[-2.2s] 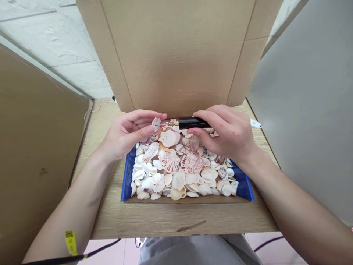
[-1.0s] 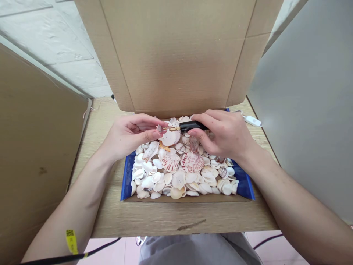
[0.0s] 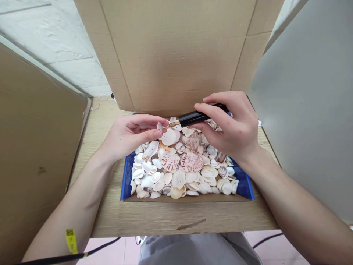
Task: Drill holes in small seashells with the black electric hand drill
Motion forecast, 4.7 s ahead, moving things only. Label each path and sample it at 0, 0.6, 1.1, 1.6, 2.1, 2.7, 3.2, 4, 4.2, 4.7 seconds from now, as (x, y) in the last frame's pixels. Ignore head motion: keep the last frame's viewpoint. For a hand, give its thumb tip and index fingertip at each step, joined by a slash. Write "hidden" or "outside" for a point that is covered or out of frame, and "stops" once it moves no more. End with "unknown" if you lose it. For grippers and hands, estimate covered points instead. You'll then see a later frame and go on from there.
black electric hand drill: (200, 116) (197, 126) (198, 121) (194, 127) (194, 128) (200, 117) (199, 118) (200, 116) (200, 116) (200, 121)
small white seashell: (160, 128) (156, 124) (162, 129) (162, 129) (162, 127) (155, 121) (155, 122) (158, 129) (158, 130) (156, 126)
left hand: (165, 133)/(167, 122) (162, 125)/(163, 117) (167, 135)/(170, 124) (167, 135)/(168, 122) (167, 133)/(168, 119) (157, 120)/(161, 111) (156, 120)/(161, 112) (162, 130)/(166, 118) (161, 133)/(166, 121) (160, 127)/(163, 118)
right hand: (195, 119)/(194, 109) (187, 132)/(191, 121) (196, 122)/(191, 112) (185, 134)/(192, 123) (183, 136)/(192, 125) (192, 124)/(196, 113) (191, 125)/(196, 114) (199, 119)/(195, 111) (198, 121)/(196, 106) (188, 127)/(194, 118)

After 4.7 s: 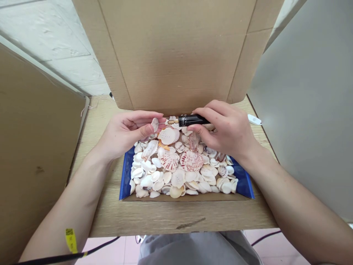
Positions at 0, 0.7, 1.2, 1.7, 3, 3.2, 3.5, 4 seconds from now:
black electric hand drill: (199, 119) (199, 114) (194, 124) (194, 124) (198, 117) (197, 118) stops
small white seashell: (155, 124) (158, 128) (160, 129) (160, 127) (151, 116) (152, 116) (152, 118) (153, 120)
left hand: (159, 125)/(162, 116) (162, 132)/(165, 118) (165, 137)/(168, 121) (164, 135)/(167, 119) (156, 122)/(155, 107) (154, 122)/(157, 108) (155, 121)/(156, 108) (157, 124)/(159, 113)
right hand: (188, 126)/(194, 117) (197, 119)/(197, 105) (183, 134)/(191, 121) (184, 135)/(192, 121) (188, 124)/(197, 115) (188, 125)/(196, 116) stops

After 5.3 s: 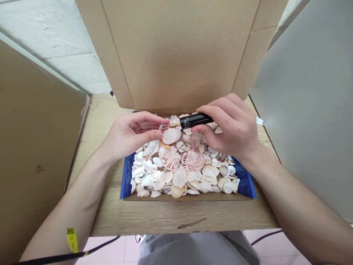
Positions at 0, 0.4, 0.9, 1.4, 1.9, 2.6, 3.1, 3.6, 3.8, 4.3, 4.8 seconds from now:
black electric hand drill: (200, 119) (200, 115) (199, 124) (195, 122) (195, 120) (193, 126) (195, 119) (201, 111) (201, 111) (201, 112) (201, 117)
small white seashell: (161, 127) (162, 129) (161, 124) (164, 128) (164, 129) (161, 121) (160, 121) (156, 118) (157, 119) (159, 123) (159, 123)
left hand: (167, 134)/(169, 123) (167, 136)/(169, 125) (166, 133)/(166, 119) (170, 138)/(171, 122) (172, 139)/(172, 124) (163, 128)/(166, 114) (165, 128)/(165, 112) (161, 121)/(163, 109) (161, 122)/(164, 110) (163, 126)/(167, 114) (164, 128)/(167, 115)
right hand: (190, 127)/(196, 116) (203, 118)/(199, 106) (190, 127)/(197, 125) (192, 128)/(195, 117) (191, 125)/(193, 113) (185, 134)/(191, 120) (190, 127)/(191, 115) (196, 116)/(198, 107) (197, 117)/(199, 106) (202, 113)/(201, 105) (193, 121)/(196, 113)

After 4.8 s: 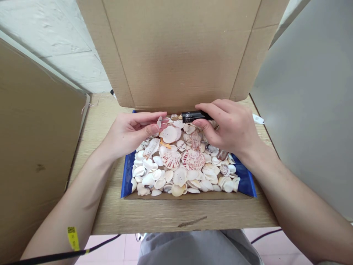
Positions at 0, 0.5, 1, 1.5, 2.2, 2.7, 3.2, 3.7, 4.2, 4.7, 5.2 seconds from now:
black electric hand drill: (202, 116) (201, 113) (201, 117) (196, 121) (196, 122) (199, 117) (201, 115) (201, 115) (201, 112) (202, 111) (201, 117)
small white seashell: (159, 122) (161, 126) (160, 125) (163, 128) (164, 126) (160, 118) (154, 114) (156, 117) (157, 120) (161, 126) (158, 122)
left hand: (165, 126)/(168, 113) (166, 129)/(169, 117) (165, 130)/(166, 115) (168, 136)/(171, 119) (167, 135)/(171, 119) (164, 123)/(165, 112) (158, 116)/(159, 106) (159, 118)/(161, 109) (159, 122)/(163, 113) (164, 129)/(168, 119) (162, 125)/(165, 116)
right hand: (194, 120)/(197, 111) (205, 114)/(199, 107) (192, 122)/(196, 112) (188, 128)/(193, 118) (187, 128)/(193, 119) (190, 124)/(196, 117) (193, 119)/(199, 115) (193, 121)/(198, 115) (196, 117)/(199, 110) (207, 110)/(203, 104) (192, 122)/(199, 118)

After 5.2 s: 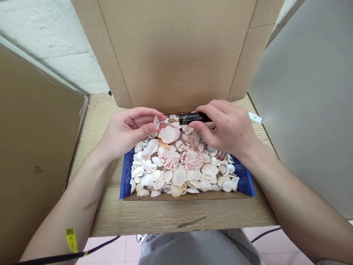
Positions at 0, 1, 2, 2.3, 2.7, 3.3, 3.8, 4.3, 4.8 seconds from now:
black electric hand drill: (200, 117) (200, 116) (201, 117) (201, 116) (201, 120) (198, 119) (196, 123) stops
small white seashell: (156, 123) (159, 123) (160, 123) (159, 123) (159, 122) (161, 125) (165, 127) stops
left hand: (160, 125)/(163, 116) (163, 127)/(166, 116) (164, 125)/(166, 114) (164, 128)/(165, 117) (164, 130)/(164, 115) (166, 127)/(169, 121) (170, 137)/(172, 120) (169, 132)/(170, 117) (170, 134)/(170, 117)
right hand: (190, 122)/(197, 119) (191, 122)/(189, 108) (196, 121)/(189, 112) (196, 117)/(189, 110) (189, 126)/(193, 115) (196, 125)/(188, 116) (187, 132)/(188, 115) stops

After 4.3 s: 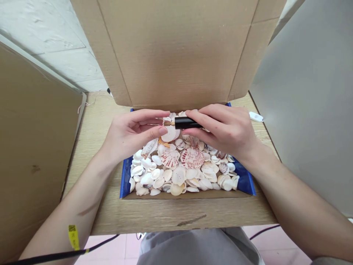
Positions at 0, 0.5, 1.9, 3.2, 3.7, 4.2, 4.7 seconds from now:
black electric hand drill: (196, 122) (196, 121) (200, 115) (201, 113) (201, 119) (201, 115) (202, 110)
small white seashell: (164, 123) (164, 123) (153, 113) (157, 124) (157, 124) (160, 126) (160, 123)
left hand: (169, 131)/(170, 115) (169, 133)/(169, 116) (158, 119)/(159, 102) (162, 130)/(166, 114) (162, 130)/(164, 114) (167, 128)/(168, 117) (167, 133)/(166, 112)
right hand: (186, 131)/(187, 115) (186, 131)/(187, 115) (190, 124)/(192, 109) (194, 117)/(191, 106) (189, 123)/(191, 114) (197, 117)/(190, 111) (197, 112)/(193, 104)

